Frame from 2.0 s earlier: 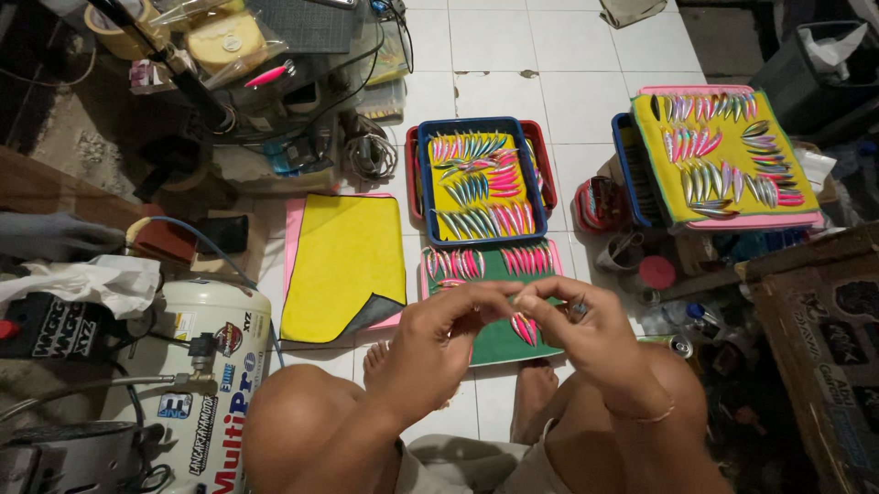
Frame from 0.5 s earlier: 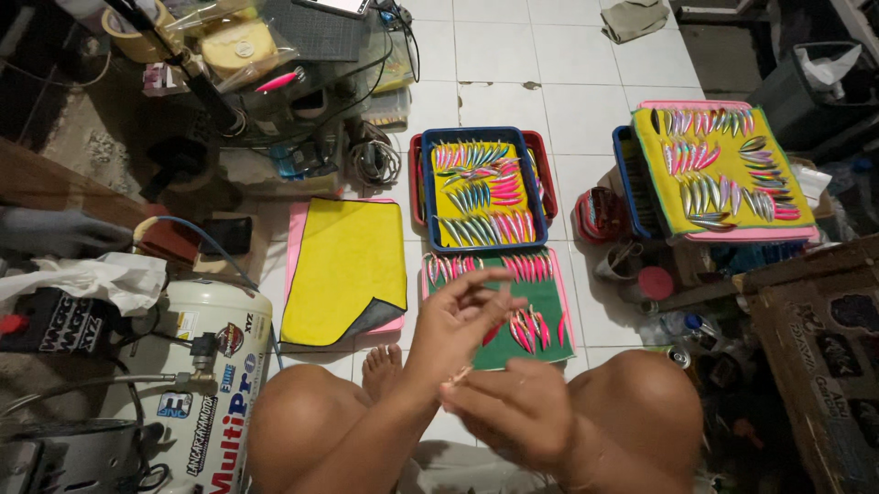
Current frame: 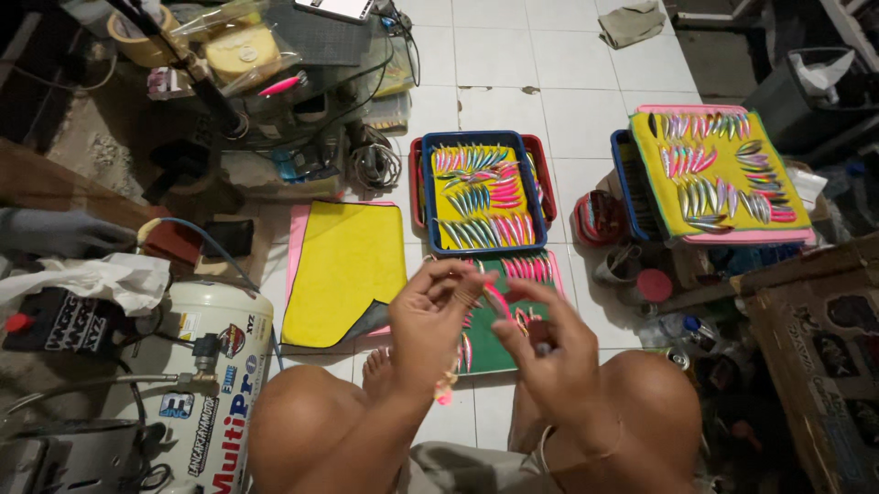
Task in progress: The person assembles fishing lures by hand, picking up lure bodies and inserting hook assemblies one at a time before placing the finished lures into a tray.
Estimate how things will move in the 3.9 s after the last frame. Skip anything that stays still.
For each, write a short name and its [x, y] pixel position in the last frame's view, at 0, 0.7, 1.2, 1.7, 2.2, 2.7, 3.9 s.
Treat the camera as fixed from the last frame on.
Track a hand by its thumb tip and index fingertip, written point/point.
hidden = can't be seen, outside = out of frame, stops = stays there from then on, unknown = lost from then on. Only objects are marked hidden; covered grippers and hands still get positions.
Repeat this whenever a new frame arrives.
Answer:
pink fishing lure: [496, 298] [503, 304] [515, 303] [510, 309] [512, 305] [514, 312] hidden
small craft knife: [543, 349] [549, 357] [556, 360] [554, 364] [554, 360] [560, 364] hidden
left hand: [482, 276]/[474, 274] [485, 286]/[487, 279] [509, 303]/[494, 281] [493, 292]/[490, 279] [484, 286]/[509, 281] [479, 292]/[486, 284] [343, 250]/[371, 299]
right hand: [498, 327]/[503, 297] [506, 326]/[494, 304] [515, 325]/[504, 301] [511, 332]/[502, 310] [514, 326]/[506, 301] [512, 334]/[511, 307] [516, 240]/[515, 255]

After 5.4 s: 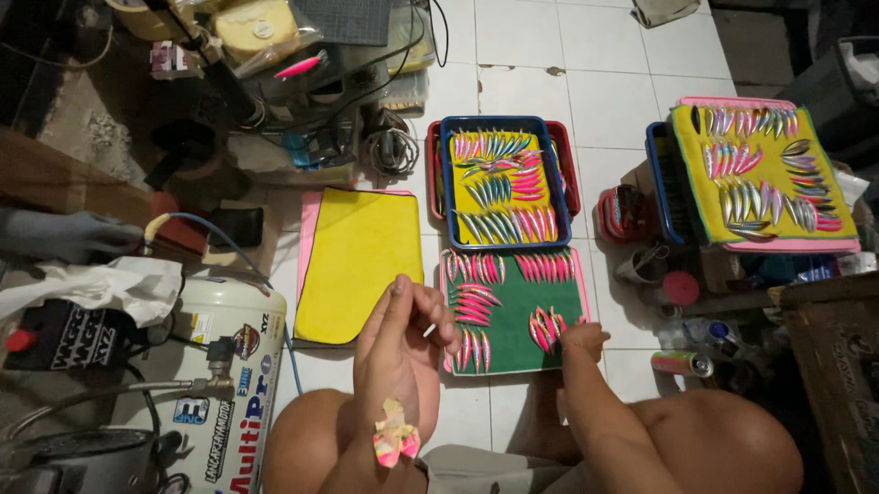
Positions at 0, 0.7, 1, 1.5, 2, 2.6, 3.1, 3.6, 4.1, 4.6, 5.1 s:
pink fishing lure: hidden [533, 309] [551, 345] [560, 341] [562, 353] [566, 356] [532, 347] [534, 317] [526, 319] [533, 325] [542, 336]
small craft knife: hidden hidden hidden hidden hidden hidden hidden [595, 394] [617, 368] [623, 363] [620, 358]
left hand: [403, 282]/[425, 311] [540, 334]/[536, 297] [556, 350]/[565, 334] [572, 360]/[571, 337] [583, 369]/[579, 336] [578, 366]/[579, 346] [558, 350]/[557, 324] [553, 338]/[552, 317] [542, 334]/[554, 330] [555, 346]/[564, 335] [555, 350]/[569, 330]
right hand: [581, 324]/[586, 331] [534, 293]/[546, 298] [605, 318]/[595, 314] [599, 345]/[612, 306] [596, 346]/[584, 335] [588, 341]/[582, 346] [579, 346]/[594, 317] [564, 365]/[565, 351] [570, 360]/[556, 339] [557, 366]/[558, 368] [575, 363]/[574, 381]

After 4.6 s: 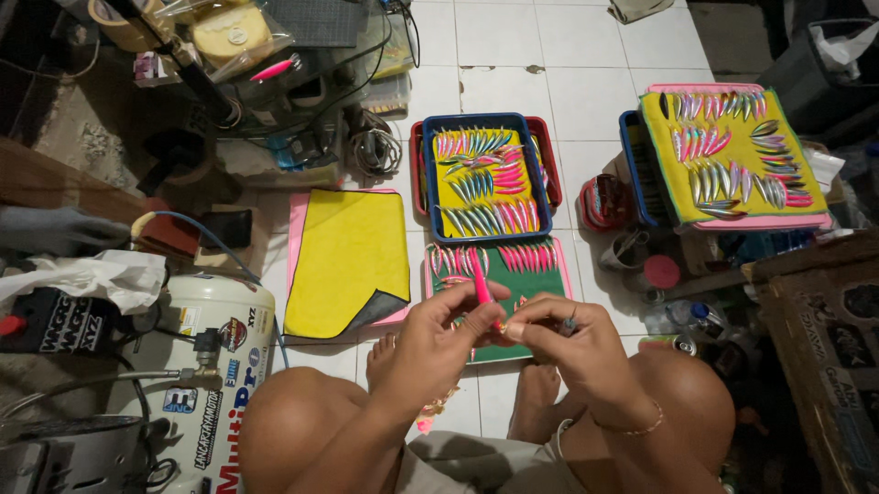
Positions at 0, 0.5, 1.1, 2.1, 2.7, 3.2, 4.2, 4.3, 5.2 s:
pink fishing lure: [482, 290] [489, 298] [481, 299] [507, 321] [494, 315] [485, 284] [496, 320] [500, 320] [497, 313]
small craft knife: [569, 322] [564, 317] [578, 326] [584, 314] [588, 322] [586, 322] [583, 321] [585, 319] [603, 323]
left hand: [498, 305]/[511, 297] [492, 305]/[512, 291] [483, 306]/[499, 300] [511, 318]/[516, 318] [486, 302]/[505, 304] [484, 286]/[487, 268] [522, 318]/[513, 308] [520, 316]/[518, 309] [492, 295]/[520, 303]
right hand: [508, 329]/[508, 331] [523, 324]/[524, 342] [521, 322]/[512, 319] [541, 308]/[528, 319] [533, 312]/[528, 307] [470, 412]/[458, 386] [531, 301]/[530, 310] [532, 303]/[531, 310] [552, 299]/[549, 289]

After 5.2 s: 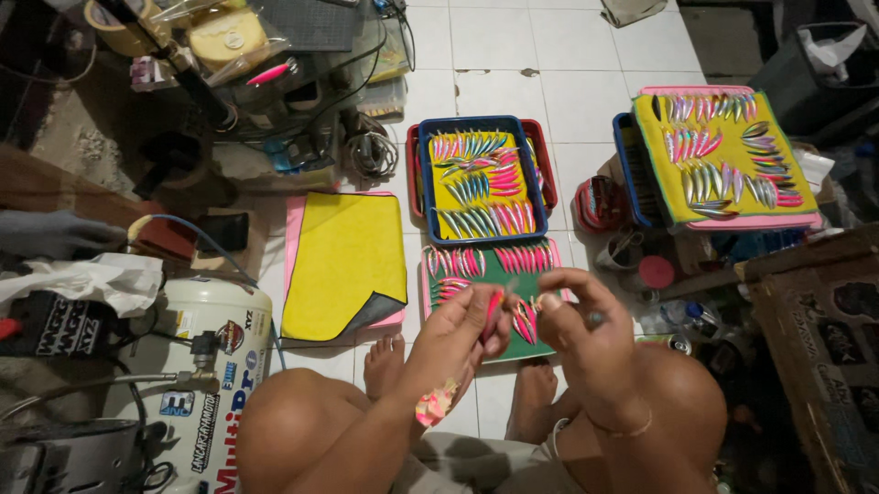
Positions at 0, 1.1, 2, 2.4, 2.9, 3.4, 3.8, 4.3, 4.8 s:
pink fishing lure: [492, 310] [481, 289] [494, 301] stops
small craft knife: [595, 318] hidden [541, 348] [540, 349] [539, 352] [536, 351] stops
left hand: [486, 292]/[513, 300] [465, 281]/[482, 275] [473, 290]/[480, 289] [486, 300]/[466, 267] [462, 289]/[471, 282] [443, 274]/[451, 289] [457, 281]/[475, 288] [456, 280]/[478, 289] [457, 284]/[466, 274]
right hand: [545, 296]/[542, 286] [488, 329]/[494, 293] [503, 323]/[481, 310] [502, 324]/[484, 320] [502, 328]/[483, 320] [498, 326]/[477, 311] [498, 326]/[481, 308] stops

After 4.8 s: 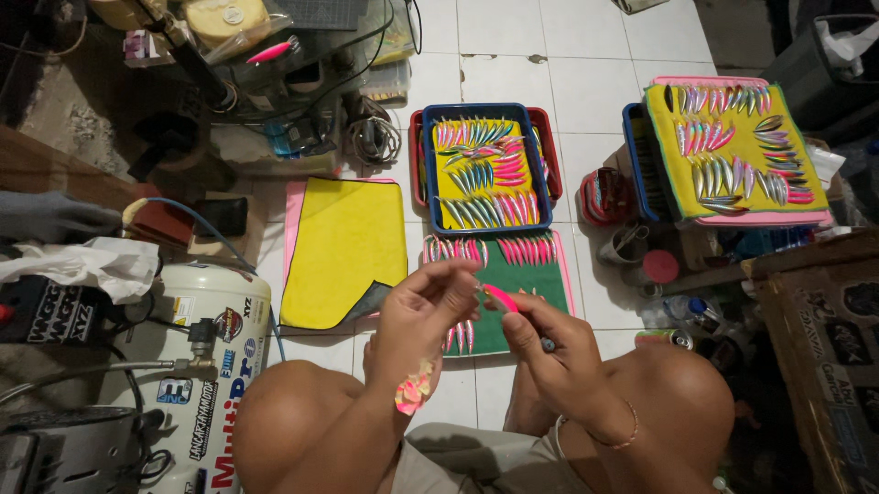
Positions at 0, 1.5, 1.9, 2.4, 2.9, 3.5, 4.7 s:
left hand: [467, 279]/[477, 268] [473, 283]/[476, 288] [460, 274]/[470, 288] [446, 267]/[453, 277] [457, 271]/[467, 291] [461, 279]/[463, 277] [462, 279]/[467, 285]

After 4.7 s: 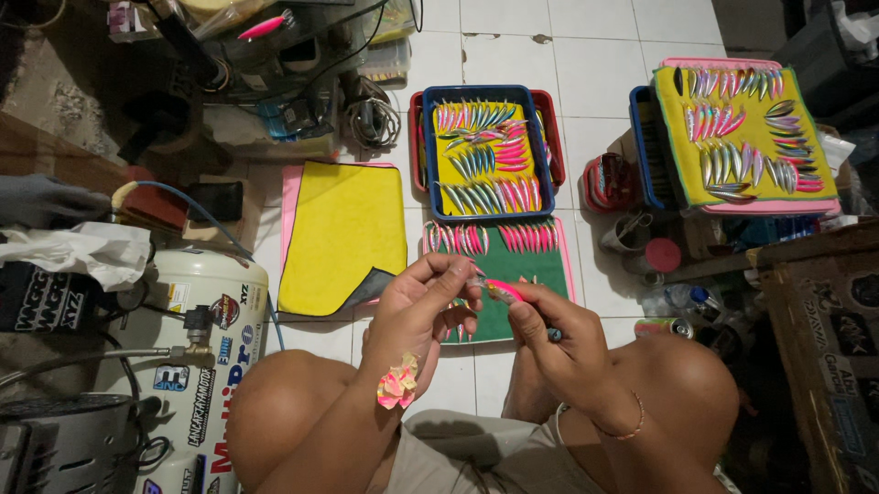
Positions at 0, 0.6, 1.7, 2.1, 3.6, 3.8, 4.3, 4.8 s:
pink fishing lure: [504, 291] [505, 288] [528, 290] hidden hidden hidden hidden hidden
pink fishing lure: hidden hidden hidden hidden [540, 292] [554, 282] [503, 269] [503, 296]
small craft knife: [555, 333] [558, 331] [597, 324] hidden hidden hidden [567, 243] hidden
left hand: [465, 268]/[470, 275] [467, 272]/[472, 276] [463, 293]/[490, 291] [381, 248]/[379, 279] [384, 241]/[385, 239] [393, 237]/[397, 241] [517, 288]/[505, 261] [498, 284]/[523, 281]
right hand: [515, 308]/[499, 289] [520, 299]/[505, 283] [547, 301]/[540, 288] [573, 181]/[570, 187] [536, 285]/[548, 286] [552, 262]/[560, 273] [501, 250]/[515, 245] [542, 271]/[528, 262]

